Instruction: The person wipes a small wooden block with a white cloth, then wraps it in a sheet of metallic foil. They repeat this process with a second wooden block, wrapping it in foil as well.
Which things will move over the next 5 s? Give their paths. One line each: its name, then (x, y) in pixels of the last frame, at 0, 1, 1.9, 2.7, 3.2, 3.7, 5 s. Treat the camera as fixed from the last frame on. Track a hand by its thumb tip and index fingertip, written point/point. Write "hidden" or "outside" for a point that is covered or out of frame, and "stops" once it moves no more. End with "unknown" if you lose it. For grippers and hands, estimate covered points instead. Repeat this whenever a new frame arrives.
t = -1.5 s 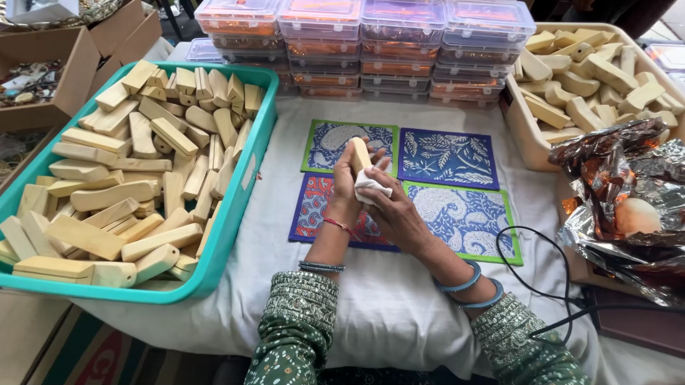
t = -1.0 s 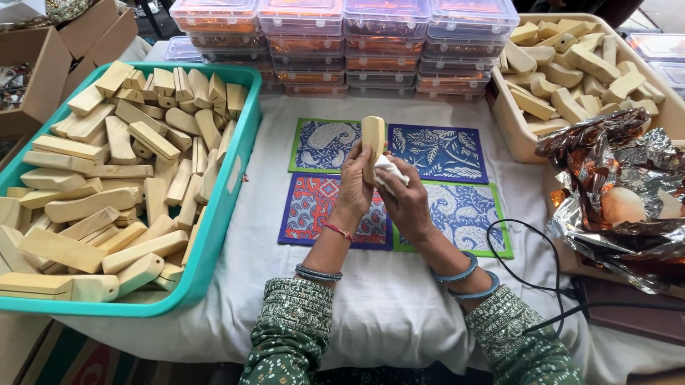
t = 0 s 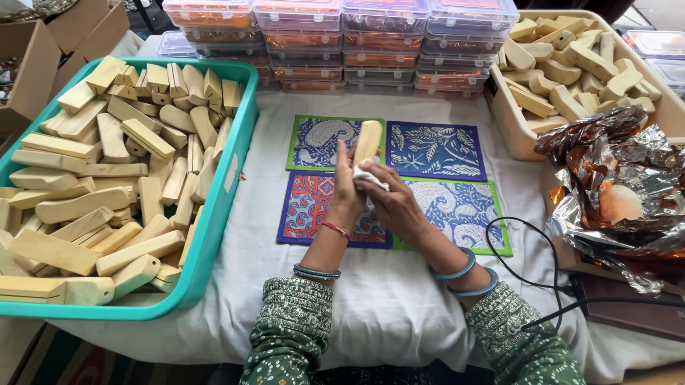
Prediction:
pale wooden block: (368, 145) (377, 140) (364, 143) (368, 146) (402, 161) (381, 145) (373, 161)
white wiping cloth: (368, 178) (382, 168) (377, 174) (388, 171) (414, 156) (379, 177) (391, 186)
left hand: (338, 141)/(370, 138) (344, 143)/(378, 133) (352, 146)/(373, 141) (356, 140)/(369, 135) (390, 154)/(402, 138) (346, 144)/(371, 129) (361, 149)/(366, 142)
right hand: (368, 192)/(355, 181) (374, 187)/(364, 174) (372, 182)/(382, 153) (378, 180)/(379, 160) (411, 151)/(409, 131) (373, 186)/(362, 168) (382, 184)/(389, 156)

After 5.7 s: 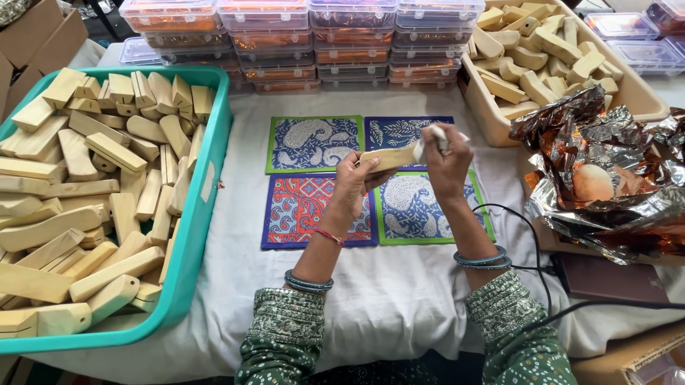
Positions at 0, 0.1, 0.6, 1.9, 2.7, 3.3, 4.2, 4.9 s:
pale wooden block: (390, 158) (385, 149) (394, 158) (394, 152) (382, 144) (390, 182) (373, 145) (371, 150)
white wiping cloth: (430, 141) (423, 137) (415, 133) (407, 137) (413, 152) (401, 147) (356, 171) (382, 156)
left hand: (378, 157)/(377, 152) (380, 158)/(375, 151) (390, 163)/(393, 153) (396, 171)/(388, 158) (381, 148)/(373, 132) (371, 150)/(399, 171) (331, 144)/(372, 149) (362, 152)/(376, 150)
right hand: (418, 134)/(420, 133) (421, 131)/(425, 118) (409, 136)/(411, 123) (403, 143)/(404, 120) (409, 142)/(405, 146) (395, 143)/(391, 133) (362, 183)/(351, 165) (377, 160)/(386, 135)

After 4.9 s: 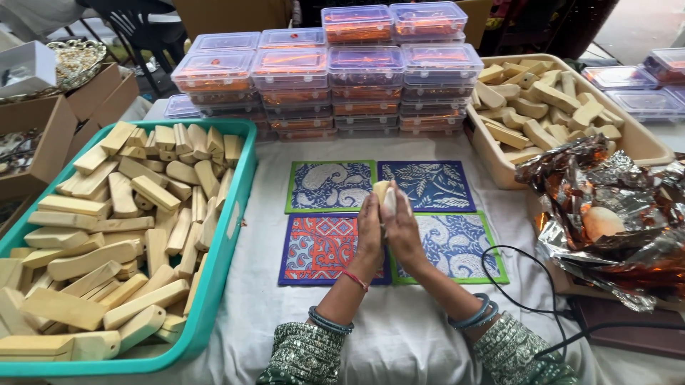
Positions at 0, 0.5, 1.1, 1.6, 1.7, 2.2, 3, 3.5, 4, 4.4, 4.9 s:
pale wooden block: (381, 195) (379, 204) (393, 191) (392, 185) (408, 184) (412, 190) (420, 199) (387, 181) (390, 199) (418, 204) (445, 202)
white wiping cloth: (391, 200) (411, 208) (395, 189) (405, 185) (379, 209) (406, 198) (432, 174) (392, 200) (414, 182) (452, 172) (496, 166)
left hand: (373, 196)/(386, 194) (342, 178)/(357, 174) (381, 196)/(392, 201) (391, 206)/(383, 198) (390, 210)/(385, 203) (402, 216)/(397, 204) (416, 213)/(422, 218) (372, 195)/(390, 189) (374, 189)/(372, 190) (416, 215)/(408, 200) (452, 214)/(432, 197)
right hand: (386, 204)/(394, 181) (408, 202)/(398, 191) (398, 197)/(398, 174) (412, 193)/(409, 170) (386, 207)/(376, 196) (408, 199)/(405, 193) (443, 179)/(437, 176) (390, 204)/(399, 188) (419, 190)/(411, 193) (452, 175)/(451, 183) (498, 166)/(494, 171)

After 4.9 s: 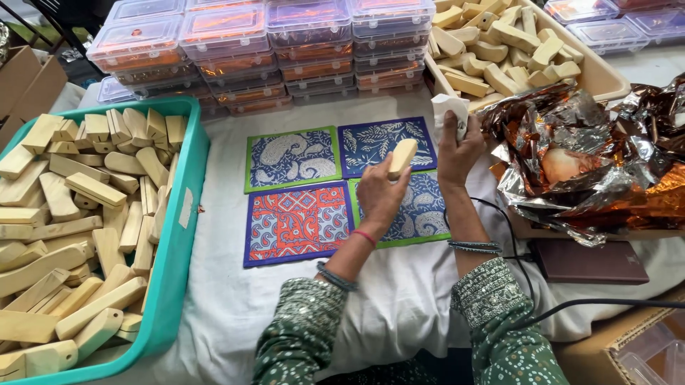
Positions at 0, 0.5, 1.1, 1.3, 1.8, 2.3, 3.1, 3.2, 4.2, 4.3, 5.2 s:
pale wooden block: (401, 158) (417, 186) (421, 169) stops
pale wooden block: (108, 250) (108, 250) hidden hidden hidden hidden (328, 164) (327, 164) (325, 169) (325, 169) (352, 205)
white wiping cloth: (449, 112) (413, 124) (335, 179) (339, 178) (336, 178) (333, 178) (312, 205) (315, 199) (320, 201) (323, 200) (344, 178)
left hand: (411, 170)/(390, 154) (419, 201)/(395, 169) (130, 206)/(113, 189) (71, 237)/(59, 235) (111, 236)/(86, 228) (89, 235)/(69, 220) (302, 159)/(327, 164) (301, 163)/(329, 164) (297, 163)/(335, 151) (299, 163)/(336, 152) (342, 175)/(359, 167)
right hand: (450, 113)/(448, 118) (416, 122)/(422, 131) (340, 184)/(346, 175) (343, 185)/(349, 175) (343, 184)/(347, 174) (335, 189)/(346, 178) (318, 195)/(306, 179) (319, 195)/(309, 176) (323, 197)/(317, 166) (322, 196)/(325, 157) (349, 166)/(352, 160)

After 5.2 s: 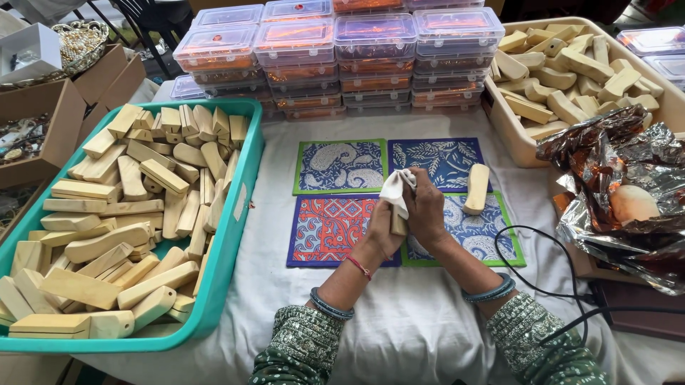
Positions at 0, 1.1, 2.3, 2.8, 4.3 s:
pale wooden block: (399, 217) (392, 202) (361, 183) (404, 217) (403, 193)
white wiping cloth: (397, 189) (391, 172) (351, 199) (395, 179) (416, 159)
left hand: (392, 187)/(410, 181) (364, 179)/(388, 170) (321, 177)/(351, 162) (377, 184)/(406, 176) (383, 186)/(403, 178)
right hand: (404, 178)/(407, 173) (399, 177)/(397, 164) (364, 214)/(355, 195) (401, 182)/(401, 176) (416, 165)/(419, 153)

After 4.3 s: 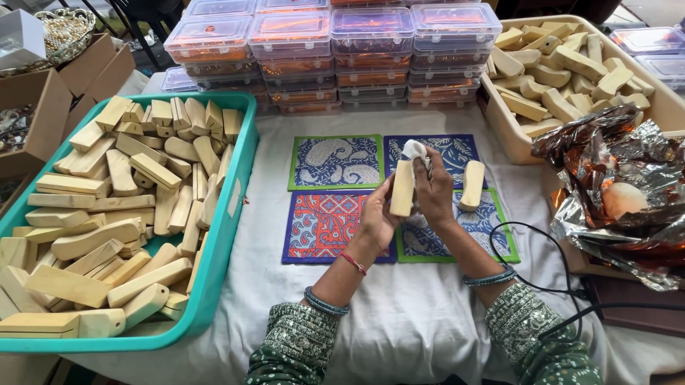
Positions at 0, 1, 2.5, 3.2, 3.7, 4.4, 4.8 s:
pale wooden block: (402, 188) (387, 200) (400, 201) (385, 172) (374, 177) (373, 179) (390, 210)
white wiping cloth: (416, 154) (390, 173) (410, 180) (376, 190) (366, 192) (365, 193) (392, 175)
left hand: (383, 181)/(403, 174) (370, 175)/(391, 174) (369, 177)/(400, 177) (351, 172)/(378, 159) (343, 175)/(374, 168) (338, 174)/(370, 166) (366, 179)/(394, 182)
right hand: (416, 160)/(419, 148) (390, 180)/(389, 166) (413, 164)/(414, 166) (377, 206)/(370, 186) (372, 204)/(367, 187) (368, 208)/(365, 189) (390, 179)/(393, 166)

